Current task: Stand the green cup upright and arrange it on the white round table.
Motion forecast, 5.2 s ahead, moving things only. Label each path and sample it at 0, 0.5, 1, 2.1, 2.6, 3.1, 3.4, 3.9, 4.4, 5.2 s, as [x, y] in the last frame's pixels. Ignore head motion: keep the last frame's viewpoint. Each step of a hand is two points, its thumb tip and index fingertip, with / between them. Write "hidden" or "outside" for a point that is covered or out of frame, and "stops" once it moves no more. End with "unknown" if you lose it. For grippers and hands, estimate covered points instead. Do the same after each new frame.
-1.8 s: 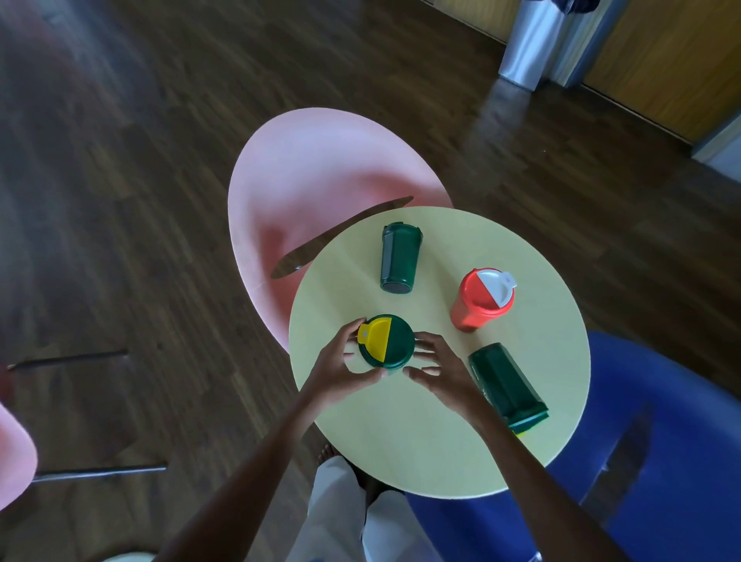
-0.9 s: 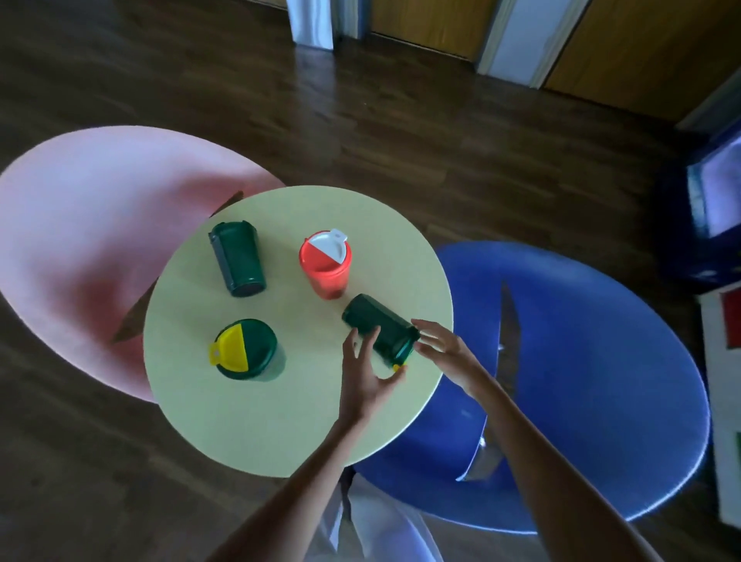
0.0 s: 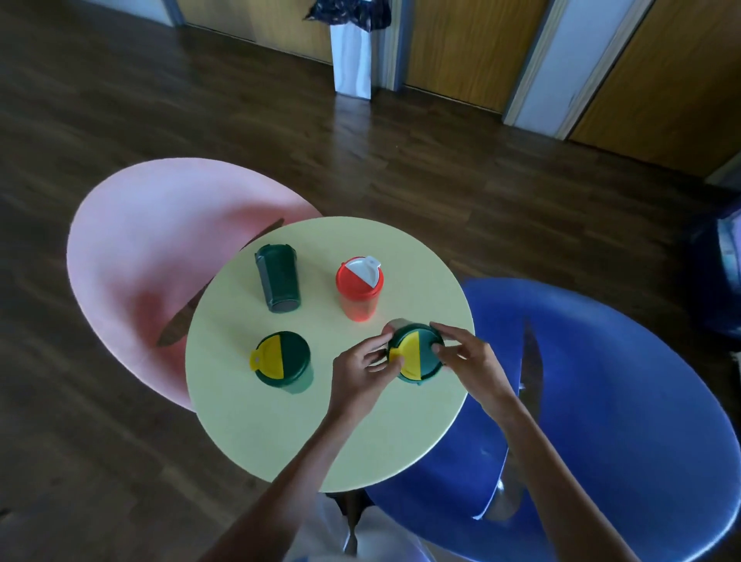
green cup with yellow lid flap: [278, 277] [278, 277] [278, 277] [278, 277] [277, 275] [258, 249] [258, 267] [267, 285] stops
left hand: [400, 360]/[391, 333] [403, 366]/[400, 338] [403, 352]/[399, 330] [261, 282]/[258, 286] [273, 287]/[270, 283] [244, 251]/[245, 258] [249, 292]/[243, 273] [259, 310]/[256, 287] [250, 310]/[251, 304] [287, 390]/[280, 325]
right hand: [433, 347]/[429, 325] [434, 357]/[429, 337] [433, 348]/[430, 329] [280, 251]/[295, 252] [281, 261]/[295, 262] [261, 242]/[272, 227] [259, 272]/[273, 252] [275, 311]/[279, 275] [285, 306]/[291, 282] [395, 382]/[416, 323]

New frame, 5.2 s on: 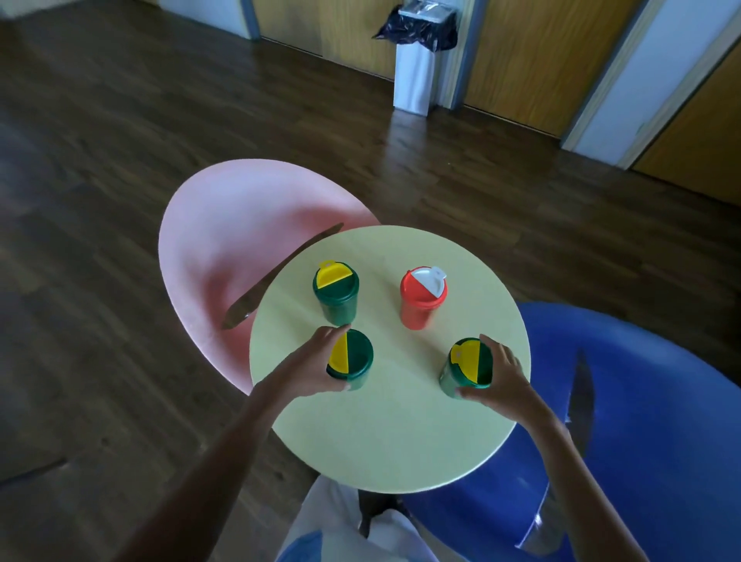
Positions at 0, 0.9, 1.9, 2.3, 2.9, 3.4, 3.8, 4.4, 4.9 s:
green cup with yellow lid flap: [350, 358] [366, 332] [362, 334] [361, 333] [359, 334] [363, 329] stops
green cup with yellow lid flap: [468, 366] [416, 340] [416, 341] [416, 343] [418, 343] [413, 336] stops
left hand: [351, 385]/[348, 323] [373, 354]/[359, 302] [370, 356]/[355, 303] [372, 356]/[353, 303] [366, 357]/[349, 305] [374, 351]/[352, 301] [374, 351]/[349, 303] [376, 351]/[348, 302] [369, 331]/[324, 286]
right hand: [456, 393]/[479, 338] [407, 364]/[421, 314] [400, 358]/[429, 310] [408, 363]/[431, 312] [406, 361]/[435, 322] [403, 355]/[426, 319] [401, 353]/[426, 318] [403, 352]/[427, 316] [418, 330]/[447, 305]

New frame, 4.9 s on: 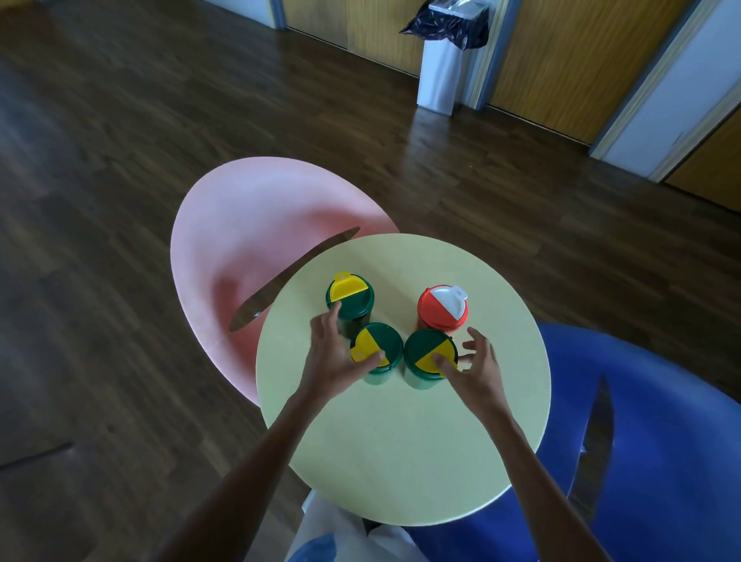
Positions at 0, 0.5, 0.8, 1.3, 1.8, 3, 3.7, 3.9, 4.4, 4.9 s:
green cup with yellow lid flap: [350, 299] [350, 299] [357, 296] [371, 289] [386, 297] stops
red cup with white lid flap: [442, 309] [442, 309] [436, 306] stops
left hand: [383, 354]/[337, 301] [379, 310]/[354, 268] [374, 313]/[356, 271] [389, 306]/[368, 268] [408, 311]/[379, 276] [408, 313]/[377, 267] [389, 372]/[367, 322] [389, 357]/[363, 308] [400, 315]/[384, 270] [393, 317]/[368, 273]
right hand: [435, 355]/[467, 329] [426, 311]/[455, 277] [421, 325]/[447, 285] [418, 323]/[441, 283] [416, 326]/[433, 279] [415, 318]/[435, 274] [419, 377]/[449, 335] [423, 356]/[462, 322] [417, 320]/[431, 278] [427, 303]/[457, 276]

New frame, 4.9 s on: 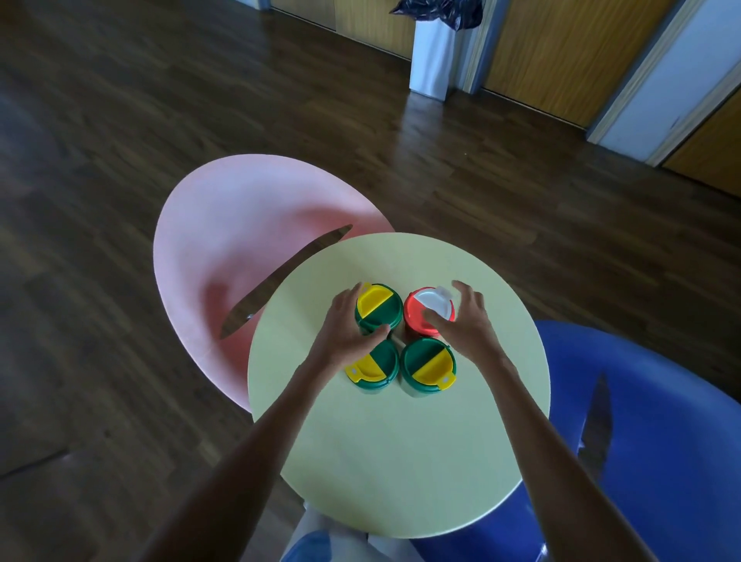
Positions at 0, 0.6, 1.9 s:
left hand: [387, 328]/[360, 281] [383, 387]/[357, 333] [379, 359]/[360, 320]
right hand: [423, 312]/[453, 282] [419, 388]/[446, 347] [431, 364]/[464, 334]

